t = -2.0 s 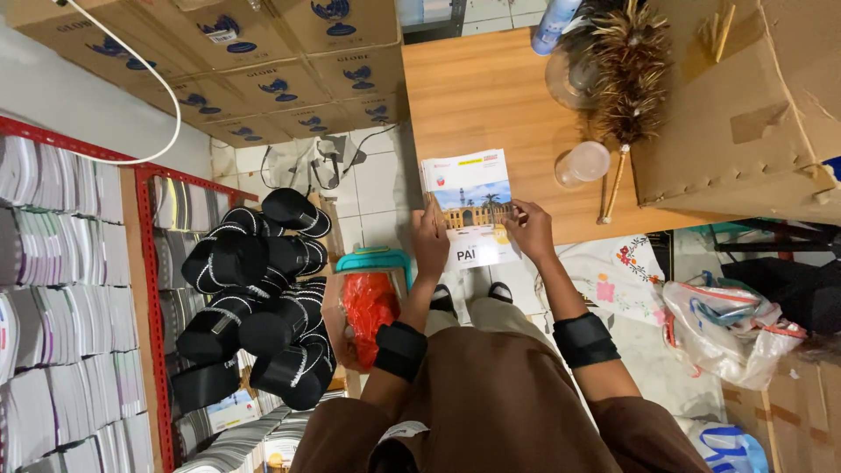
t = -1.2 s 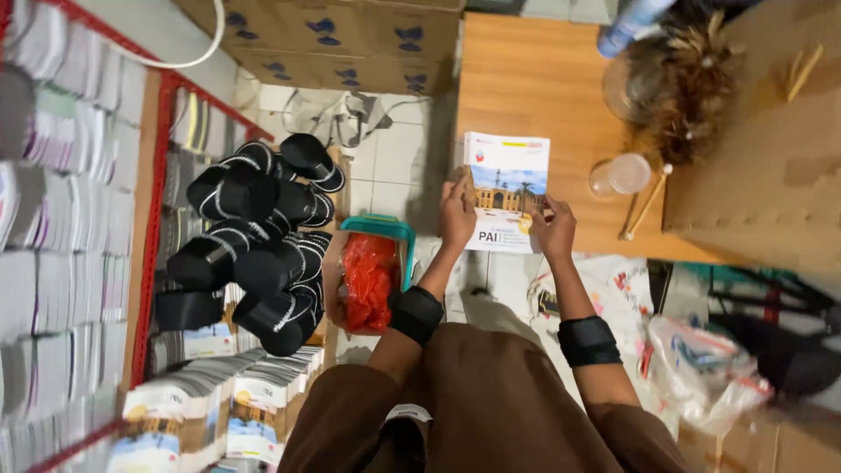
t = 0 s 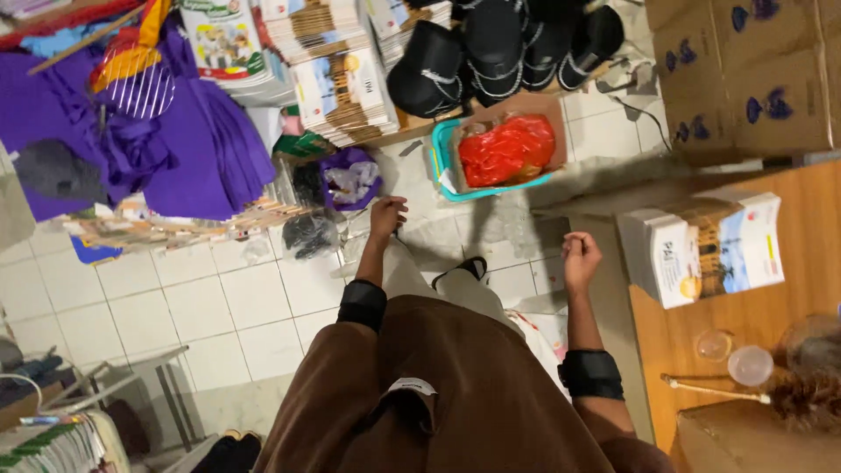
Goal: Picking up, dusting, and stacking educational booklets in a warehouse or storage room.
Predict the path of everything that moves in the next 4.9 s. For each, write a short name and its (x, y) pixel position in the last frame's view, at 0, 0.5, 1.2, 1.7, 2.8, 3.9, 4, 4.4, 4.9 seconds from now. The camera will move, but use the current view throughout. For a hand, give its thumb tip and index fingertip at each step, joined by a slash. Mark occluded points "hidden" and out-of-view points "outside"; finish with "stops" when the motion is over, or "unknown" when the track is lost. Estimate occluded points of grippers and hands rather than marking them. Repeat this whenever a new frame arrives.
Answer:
white PAI booklet with mosque cover: (339, 89) (339, 89) (340, 75) (339, 77) (350, 77) (663, 219) (683, 235) (689, 248) (725, 244)
brown feather duster: (804, 392) (804, 392) (804, 392) (804, 392) (804, 392) (804, 392) (804, 392) (801, 365) (810, 377)
left hand: (398, 205)/(407, 200) (332, 173)/(338, 170) (316, 117)/(310, 112) (314, 121)/(308, 119) (332, 106)/(338, 98) (631, 210)/(650, 184) (656, 225)/(677, 200) (663, 231)/(676, 209) (696, 224)/(716, 204)
right hand: (576, 235)/(569, 237) (443, 146)/(438, 149) (382, 90)/(389, 87) (385, 97)/(396, 95) (419, 91)/(404, 96) (638, 265)/(645, 260) (660, 281)/(664, 276) (716, 378)/(720, 384) (717, 383)/(719, 379)

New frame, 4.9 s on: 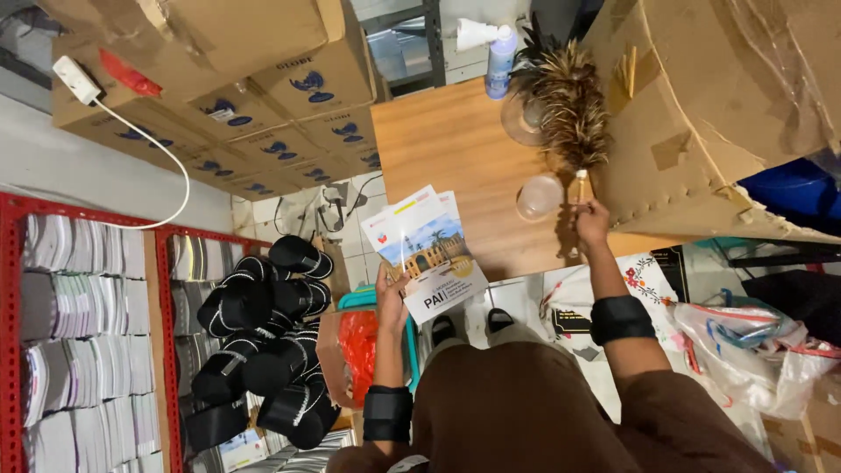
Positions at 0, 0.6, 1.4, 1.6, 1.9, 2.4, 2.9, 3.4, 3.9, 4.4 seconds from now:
white PAI booklet with mosque cover: (424, 254) (402, 227) (403, 250) (408, 245) (416, 232) (426, 237) (426, 243) (429, 243) (423, 238) (433, 240)
brown feather duster: (573, 116) (429, 251) (446, 222) (488, 169) (438, 262) (571, 112) (581, 106) (571, 115) (580, 110) (580, 110)
left hand: (409, 272)/(395, 252) (367, 265)/(368, 247) (379, 259)/(378, 233) (380, 259)/(380, 233) (378, 248)/(388, 240) (378, 251)/(386, 256) (382, 250)/(390, 238) (387, 250)/(395, 236) (387, 246)/(394, 230) (407, 249)/(407, 240)
right hand: (579, 203)/(574, 204) (523, 271)/(525, 287) (528, 271)/(529, 281) (547, 249)/(542, 257) (534, 278)/(534, 289) (593, 207)/(586, 209) (578, 186)/(570, 188) (570, 198)/(571, 189) (493, 221)/(490, 214) (463, 240)/(460, 240)

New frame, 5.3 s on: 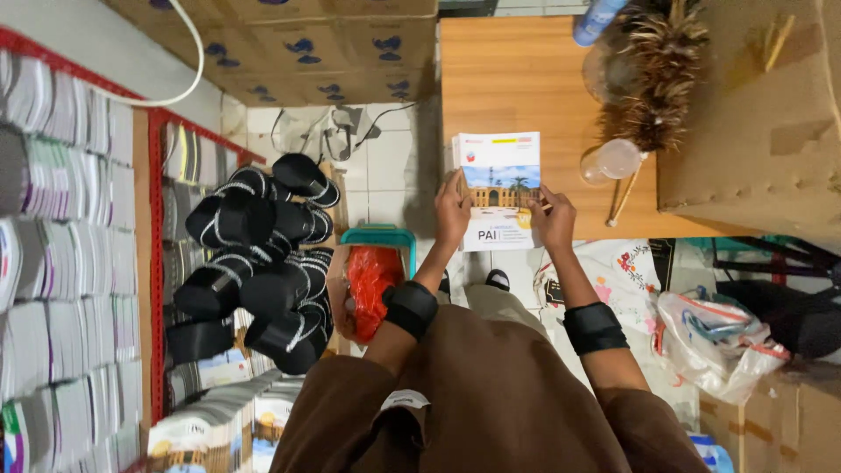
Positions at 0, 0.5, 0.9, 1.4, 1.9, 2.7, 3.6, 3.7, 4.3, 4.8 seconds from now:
white PAI booklet with mosque cover: (501, 191) (506, 171) stops
white PAI booklet with mosque cover: (271, 427) (271, 427) (271, 427) (271, 427) (271, 427) (271, 427) (286, 434) (287, 435) (302, 472) outside
left hand: (470, 195)/(460, 165) (456, 215)/(453, 207) (416, 324)/(414, 315) (392, 429)/(392, 421) outside (335, 448)/(333, 445) (315, 441)/(325, 434) (316, 438)/(324, 429) (322, 464)/(322, 455) outside/(337, 458)
right hand: (529, 202)/(539, 182) (539, 194)/(552, 186) (533, 226)/(533, 228) (468, 275)/(466, 278) (366, 380)/(372, 380) (313, 375)/(304, 365) (323, 394)/(326, 384) (323, 401)/(329, 392) (315, 424)/(324, 423) (364, 436)/(361, 425)

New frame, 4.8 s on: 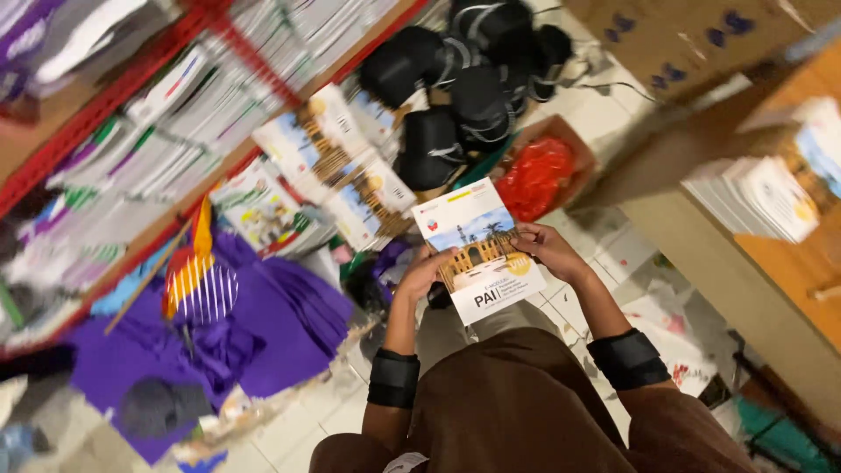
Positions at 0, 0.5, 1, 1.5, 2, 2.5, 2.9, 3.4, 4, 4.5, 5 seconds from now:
white PAI booklet with mosque cover: (478, 251) (620, 251) (744, 228) (759, 211) (776, 204) (771, 181) (763, 173) (761, 166) (761, 164) (780, 160) (808, 175)
brown feather duster: outside outside outside outside outside (753, 227) outside outside outside outside outside
left hand: (454, 251)/(452, 243) (587, 238)/(583, 229) (700, 214)/(695, 189) (740, 201)/(729, 173) (750, 193)/(745, 164) (740, 159)/(737, 142) (728, 151)/(729, 133) (727, 144)/(730, 126) (734, 148)/(735, 123) (754, 148)/(751, 123) (764, 160)/(767, 136)
right hand: (515, 239)/(509, 234) (649, 270)/(651, 258) (769, 262)/(769, 261) (836, 273)/outside outside outside/(833, 335) outside outside/(822, 304) outside outside outside

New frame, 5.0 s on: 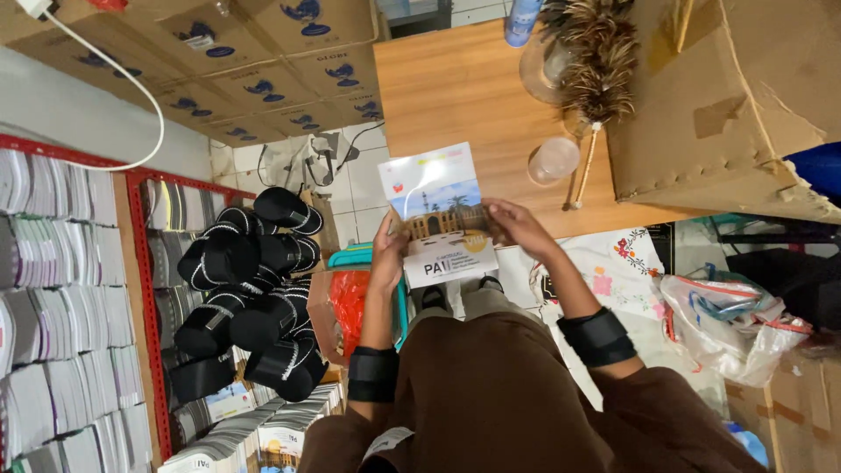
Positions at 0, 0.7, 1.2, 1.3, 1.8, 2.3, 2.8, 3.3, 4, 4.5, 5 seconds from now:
white PAI booklet with mosque cover: (438, 215) (443, 209) (442, 210) (442, 210) (447, 202) (445, 174) stops
left hand: (406, 235)/(395, 209) (407, 221)/(398, 200) (410, 223)/(393, 197) (409, 224)/(390, 196) (400, 245)/(400, 235) (392, 374)/(395, 366) (386, 460)/(384, 454) outside outside/(340, 472) (331, 472)/(343, 466) (324, 462)/(328, 454)
right hand: (494, 211)/(483, 204) (471, 219)/(474, 203) (475, 221)/(479, 197) (473, 220)/(476, 198) (479, 217)/(482, 197) (485, 275)/(477, 276) (420, 337)/(417, 343) (335, 428)/(333, 435) (292, 428)/(289, 433) (319, 415)/(312, 402) (326, 431)/(321, 412)

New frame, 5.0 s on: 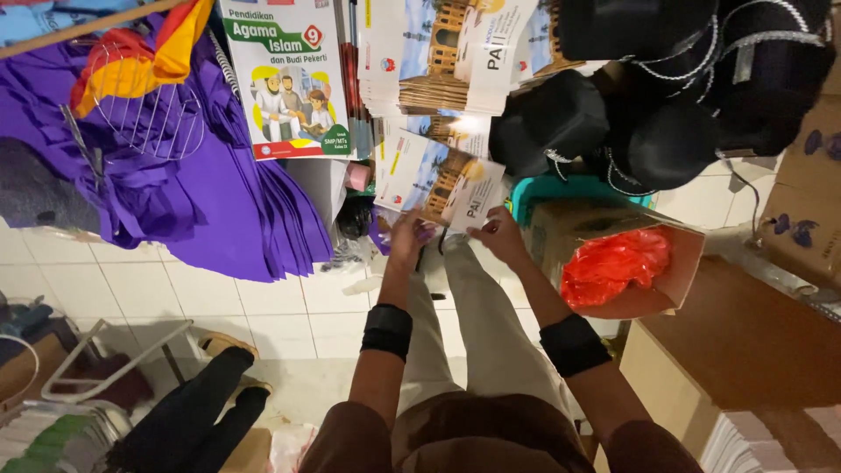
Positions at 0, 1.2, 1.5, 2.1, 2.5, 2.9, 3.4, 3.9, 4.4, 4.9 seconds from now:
white PAI booklet with mosque cover: (440, 180) (571, 416) outside outside outside outside outside outside outside outside
brown feather duster: outside outside outside outside outside outside (753, 459) (682, 394) outside outside
left hand: (414, 208)/(421, 208) (528, 375)/(544, 348) (615, 429)/(637, 399) outside/(752, 454) outside/(765, 456) outside/(808, 470) outside/(816, 468) (777, 428)/(808, 422) outside outside
right hand: (468, 228)/(486, 213) (586, 449)/(595, 431) outside outside outside outside outside outside outside outside

